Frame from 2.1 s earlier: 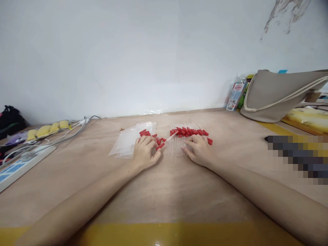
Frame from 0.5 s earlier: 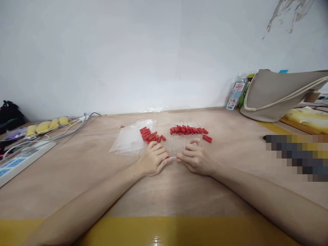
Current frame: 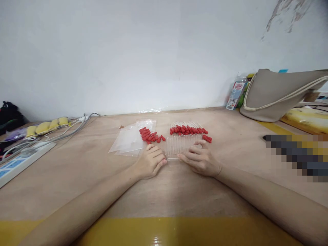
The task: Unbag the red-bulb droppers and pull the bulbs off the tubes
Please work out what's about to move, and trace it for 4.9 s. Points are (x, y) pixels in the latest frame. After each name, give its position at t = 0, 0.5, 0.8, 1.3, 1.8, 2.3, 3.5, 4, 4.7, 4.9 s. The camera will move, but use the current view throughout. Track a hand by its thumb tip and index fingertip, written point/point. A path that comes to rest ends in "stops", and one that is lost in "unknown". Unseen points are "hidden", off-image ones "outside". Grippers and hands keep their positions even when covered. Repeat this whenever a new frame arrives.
red rubber bulb: (156, 142) (146, 129) hidden hidden hidden hidden hidden hidden hidden hidden
clear dropper tube: (174, 159) (187, 138) (188, 138) hidden hidden hidden hidden hidden hidden hidden
red rubber bulb: hidden hidden hidden hidden hidden (163, 131) (169, 160) (155, 148) hidden hidden
clear dropper tube: hidden hidden hidden hidden hidden (169, 125) (176, 159) (186, 143) (183, 139) hidden
left hand: (164, 160)/(162, 163) (148, 129)/(150, 124) (157, 132)/(156, 131) (171, 132)/(168, 130) (172, 131)/(172, 130) (159, 136)/(161, 136) (171, 160)/(168, 164) (156, 150)/(157, 154) (156, 129)/(155, 130) (158, 127)/(156, 130)
right hand: (186, 158)/(180, 158) (191, 140)/(186, 138) (192, 140)/(188, 138) (182, 148)/(183, 142) (182, 151)/(184, 145) (185, 146)/(186, 134) (180, 160)/(180, 160) (190, 146)/(186, 143) (185, 141)/(182, 140) (180, 145)/(181, 142)

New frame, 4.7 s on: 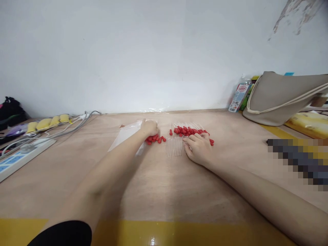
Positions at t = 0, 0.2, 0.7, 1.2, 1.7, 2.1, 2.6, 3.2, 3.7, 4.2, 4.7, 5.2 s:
red rubber bulb: (171, 133) (171, 133) (168, 140) (164, 149) (167, 157) (170, 159) (160, 144) (148, 128) hidden hidden hidden hidden
clear dropper tube: (171, 126) (171, 126) (173, 134) (176, 145) (176, 156) (176, 159) (176, 162) (194, 138) (191, 142) hidden hidden hidden
red rubber bulb: hidden hidden hidden hidden hidden hidden hidden hidden hidden (177, 129) (175, 134) (171, 139)
left hand: (156, 129)/(155, 130) (159, 128)/(157, 130) (174, 129)/(168, 132) (162, 151)/(161, 150) (172, 161)/(172, 150) (173, 161)/(170, 161) (170, 164)/(169, 165) (148, 126)/(149, 133) (157, 133)/(154, 133) (179, 127)/(177, 128) (181, 126)/(177, 131) (169, 141)/(167, 142)
right hand: (186, 143)/(183, 142) (181, 146)/(182, 144) (178, 153)/(181, 144) (182, 150)/(183, 135) (180, 156)/(179, 157) (180, 160)/(180, 161) (182, 163)/(180, 161) (197, 139)/(194, 137) (191, 142)/(188, 141) (182, 154)/(184, 145) (183, 158)/(185, 142) (192, 143)/(200, 126)

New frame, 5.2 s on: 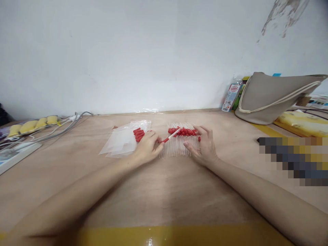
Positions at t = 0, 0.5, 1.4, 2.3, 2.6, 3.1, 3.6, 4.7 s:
red rubber bulb: (165, 140) (165, 151) (166, 158) (135, 121) (135, 125) hidden hidden hidden
clear dropper tube: (175, 133) (176, 152) (173, 158) (182, 140) hidden hidden hidden hidden
red rubber bulb: hidden hidden hidden hidden hidden hidden (170, 129) (171, 150)
left hand: (163, 142)/(161, 143) (162, 153)/(161, 150) (167, 158)/(166, 159) (138, 122)/(140, 120) (142, 127)/(139, 126) (153, 127)/(148, 127) (172, 130)/(171, 130) (175, 154)/(176, 149)
right hand: (185, 143)/(193, 126) (177, 154)/(177, 150) (176, 158)/(176, 157) (182, 140)/(180, 141) (173, 149)/(177, 144) (177, 146)/(180, 141) (186, 141)/(186, 141) (179, 149)/(182, 151)

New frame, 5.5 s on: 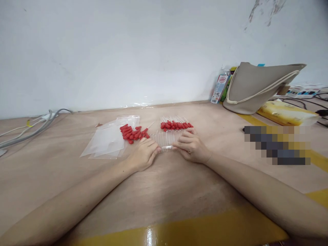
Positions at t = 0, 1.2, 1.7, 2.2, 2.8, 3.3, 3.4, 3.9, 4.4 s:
red rubber bulb: (158, 149) (130, 121) hidden hidden hidden hidden hidden hidden hidden
red rubber bulb: (145, 131) (145, 131) (148, 138) (151, 146) (159, 147) (158, 149) (148, 143) (125, 124) (125, 130)
clear dropper tube: (151, 125) (151, 125) (158, 133) (165, 142) (167, 147) (168, 148) (177, 137) (181, 134) hidden
left hand: (159, 149)/(155, 153) (136, 125)/(132, 125) (150, 127)/(144, 128) (157, 147)/(153, 146) (161, 149)/(161, 147) (157, 149)/(156, 149) (151, 145)/(151, 146) (127, 127)/(126, 122) (135, 132)/(129, 131)
right hand: (176, 145)/(174, 146) (176, 139)/(178, 136) (183, 131)/(186, 138) (179, 137)/(177, 129) (169, 148)/(171, 149) (176, 146)/(175, 146) (181, 138)/(180, 138) (184, 135)/(181, 136) (176, 139)/(177, 139)

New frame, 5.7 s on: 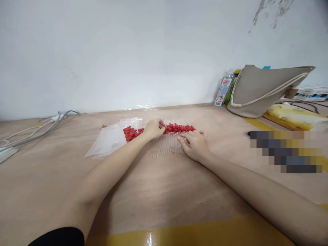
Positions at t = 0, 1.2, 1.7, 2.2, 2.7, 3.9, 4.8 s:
red rubber bulb: (163, 126) (157, 147) (162, 152) (162, 156) (150, 153) hidden hidden
clear dropper tube: hidden (169, 142) (169, 153) (167, 157) (177, 148) hidden hidden
left hand: (164, 129)/(164, 127) (151, 153)/(153, 147) (163, 156)/(165, 151) (163, 157)/(162, 159) (151, 156)/(150, 159) unknown
right hand: (179, 137)/(180, 137) (173, 147)/(171, 136) (173, 152)/(174, 153) (171, 158)/(171, 157) (181, 148)/(177, 147) (176, 143)/(180, 139) (178, 142)/(181, 138)

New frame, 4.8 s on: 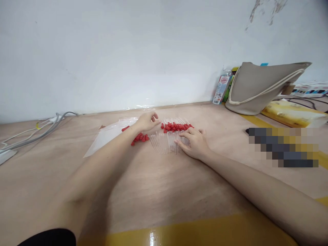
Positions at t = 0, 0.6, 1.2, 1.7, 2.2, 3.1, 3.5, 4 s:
red rubber bulb: (162, 126) (159, 136) (154, 149) (158, 149) (159, 154) (135, 127) (134, 128) hidden
clear dropper tube: hidden hidden (166, 145) (167, 149) (166, 154) (176, 139) hidden hidden
left hand: (160, 121)/(157, 121) (166, 120)/(164, 127) (153, 152)/(149, 152) (160, 154)/(160, 146) (161, 155)/(161, 156) (138, 128)/(135, 126) (140, 126)/(137, 129) (162, 124)/(158, 127)
right hand: (176, 141)/(179, 137) (176, 141)/(179, 137) (172, 148)/(171, 137) (170, 149)/(171, 149) (170, 157)/(169, 156) (175, 141)/(174, 137) (171, 145)/(173, 139) (172, 149)/(172, 150)

